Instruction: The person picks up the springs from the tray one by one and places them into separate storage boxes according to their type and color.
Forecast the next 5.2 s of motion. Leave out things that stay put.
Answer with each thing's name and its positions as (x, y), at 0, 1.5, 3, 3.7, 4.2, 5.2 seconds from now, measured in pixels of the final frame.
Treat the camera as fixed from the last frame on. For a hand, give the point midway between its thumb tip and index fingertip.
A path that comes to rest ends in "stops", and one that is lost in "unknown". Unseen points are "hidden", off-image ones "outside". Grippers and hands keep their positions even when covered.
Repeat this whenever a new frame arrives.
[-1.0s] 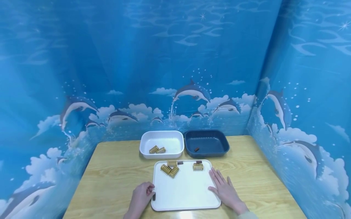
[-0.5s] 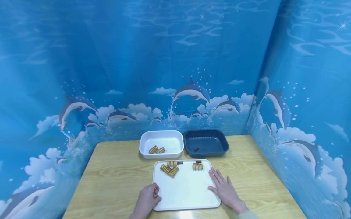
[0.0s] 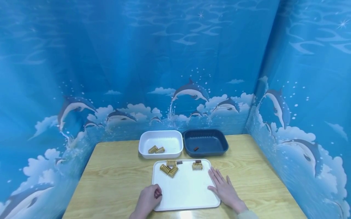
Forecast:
small brown spring: (157, 194) (178, 157) hidden (197, 152) stops
left hand: (160, 196) (181, 157) (195, 146) (197, 139) (187, 141) (168, 168)

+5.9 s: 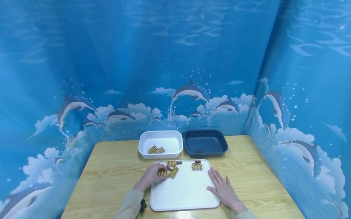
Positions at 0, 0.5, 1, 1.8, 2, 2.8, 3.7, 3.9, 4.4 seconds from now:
large yellow spring: (163, 173) (162, 167) (159, 153) (156, 148) (156, 147) hidden (147, 144) stops
left hand: (167, 175) (165, 169) (162, 154) (156, 149) (156, 148) (159, 143) (172, 164) (177, 168) (181, 176)

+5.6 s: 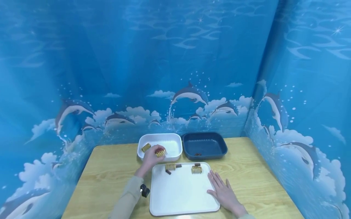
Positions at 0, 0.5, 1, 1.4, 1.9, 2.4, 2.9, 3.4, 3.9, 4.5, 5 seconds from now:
large yellow spring: (161, 153) (151, 146) (152, 146) (153, 150) stops
small brown spring: (168, 172) (168, 172) (168, 172) (168, 172) (168, 172) (168, 172) (167, 173) (164, 175) (169, 168) (180, 152) (189, 144)
left hand: (164, 154) (152, 147) (152, 148) (154, 148) (161, 151) (167, 168) (168, 173) (168, 177) (173, 170) (184, 154) (193, 145)

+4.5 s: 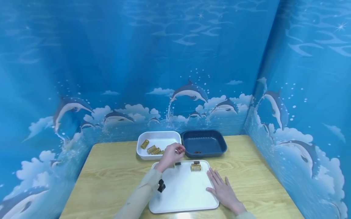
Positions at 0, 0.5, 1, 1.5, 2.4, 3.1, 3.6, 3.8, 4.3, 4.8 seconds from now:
small brown spring: (179, 150) (188, 142) hidden hidden (196, 150) stops
large yellow spring: (170, 165) (170, 165) (170, 165) (170, 165) (170, 165) (170, 164) (170, 168) (171, 167) (169, 159) (154, 147)
left hand: (184, 153) (192, 143) (195, 145) (194, 145) (178, 150) (173, 164) (172, 169) (173, 168) (171, 160) (156, 148)

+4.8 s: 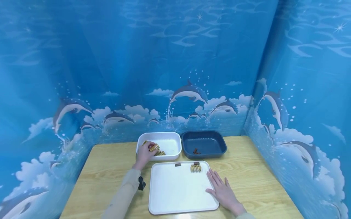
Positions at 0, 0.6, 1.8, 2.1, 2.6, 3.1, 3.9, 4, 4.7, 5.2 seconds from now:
small brown spring: (178, 165) (178, 165) (178, 165) (178, 165) (178, 165) (176, 165) (183, 157) (186, 153) hidden hidden
left hand: (156, 149) (152, 148) (162, 147) (170, 150) (180, 162) (180, 168) (189, 158) (190, 155) (196, 145) (196, 147)

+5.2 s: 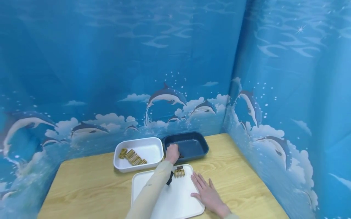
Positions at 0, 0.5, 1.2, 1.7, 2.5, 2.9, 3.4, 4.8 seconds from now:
large yellow spring: (179, 173) (179, 173) (179, 173) (180, 176) (177, 174) (171, 169) (156, 155) hidden
left hand: (178, 151) (179, 148) (182, 168) (183, 177) (181, 175) (174, 170) (160, 155) (163, 154)

